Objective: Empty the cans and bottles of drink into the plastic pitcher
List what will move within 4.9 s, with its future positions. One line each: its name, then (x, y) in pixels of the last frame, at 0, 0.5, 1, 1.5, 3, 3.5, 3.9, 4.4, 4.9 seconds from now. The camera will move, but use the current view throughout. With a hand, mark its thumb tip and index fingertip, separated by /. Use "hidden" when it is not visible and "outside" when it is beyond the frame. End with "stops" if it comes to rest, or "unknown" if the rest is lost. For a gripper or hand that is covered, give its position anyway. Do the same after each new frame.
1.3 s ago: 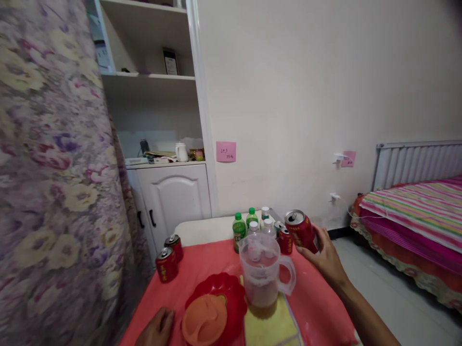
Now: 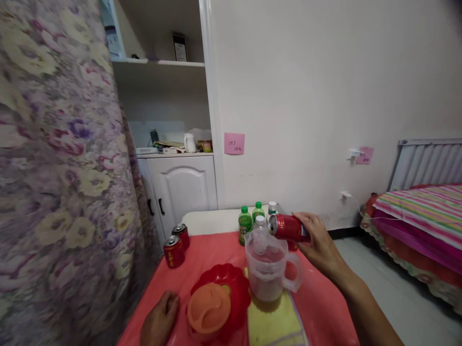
red drink can: (289, 228) (287, 230) (286, 231) (285, 232) (285, 231) (285, 230) (285, 228) (283, 220) (284, 216)
right hand: (301, 238)/(292, 215) (301, 238)/(289, 215) (300, 237)/(288, 216) (299, 237)/(287, 217) (302, 235)/(287, 215) (303, 234)/(286, 214) (301, 231)/(286, 212) (301, 222)/(285, 205) (303, 216)/(287, 201)

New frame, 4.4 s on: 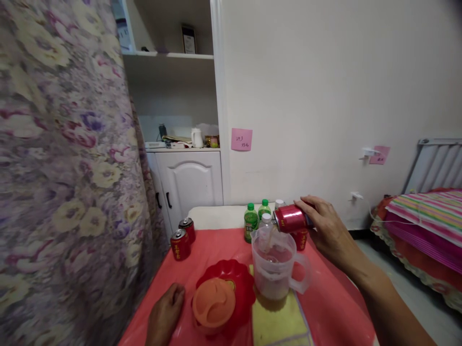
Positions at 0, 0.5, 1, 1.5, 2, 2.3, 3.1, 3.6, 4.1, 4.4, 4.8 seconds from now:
red drink can: (292, 218) (293, 214) (292, 218) (288, 222) (287, 225) (286, 228) (283, 233) (274, 234) (276, 237) (276, 238) (283, 229)
right hand: (311, 222)/(295, 203) (314, 216)/(297, 199) (309, 220)/(293, 203) (307, 220)/(289, 205) (303, 224)/(286, 208) (302, 229)/(283, 213) (300, 231)/(276, 218) (288, 229)/(268, 220) (289, 230)/(268, 223) (292, 230)/(269, 222) (299, 230)/(278, 219)

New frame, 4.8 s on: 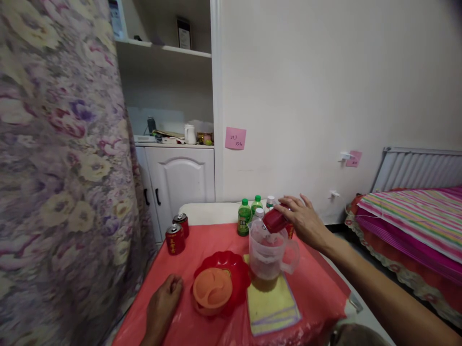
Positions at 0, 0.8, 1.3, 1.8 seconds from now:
red drink can: (276, 219) (280, 220) (310, 245) (262, 303)
right hand: (290, 219)/(272, 210) (295, 221)/(280, 208) (314, 273)/(300, 245) (282, 343)/(254, 285)

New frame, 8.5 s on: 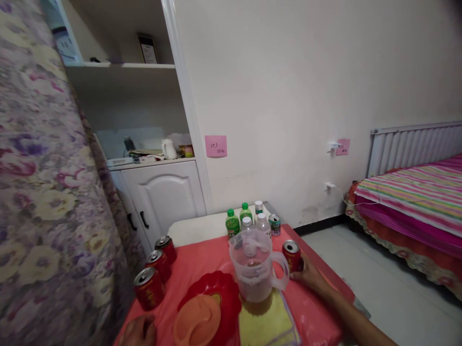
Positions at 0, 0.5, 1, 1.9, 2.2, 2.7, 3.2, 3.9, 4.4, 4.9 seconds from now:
red drink can: (292, 257) (299, 234) (284, 209) (265, 220) (260, 223) (260, 225) stops
right hand: (290, 272)/(288, 251) (294, 247)/(299, 229) (286, 222)/(287, 196) (280, 227)/(265, 206) (279, 228)/(262, 207) (278, 229)/(261, 209) (277, 228)/(261, 210) (280, 227)/(261, 210) stops

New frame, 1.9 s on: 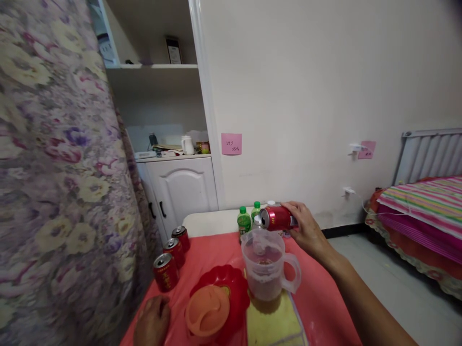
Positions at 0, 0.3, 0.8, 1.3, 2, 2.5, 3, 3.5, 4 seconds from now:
red drink can: (278, 218) (273, 221) (272, 223) (273, 224) (273, 224) (274, 224) stops

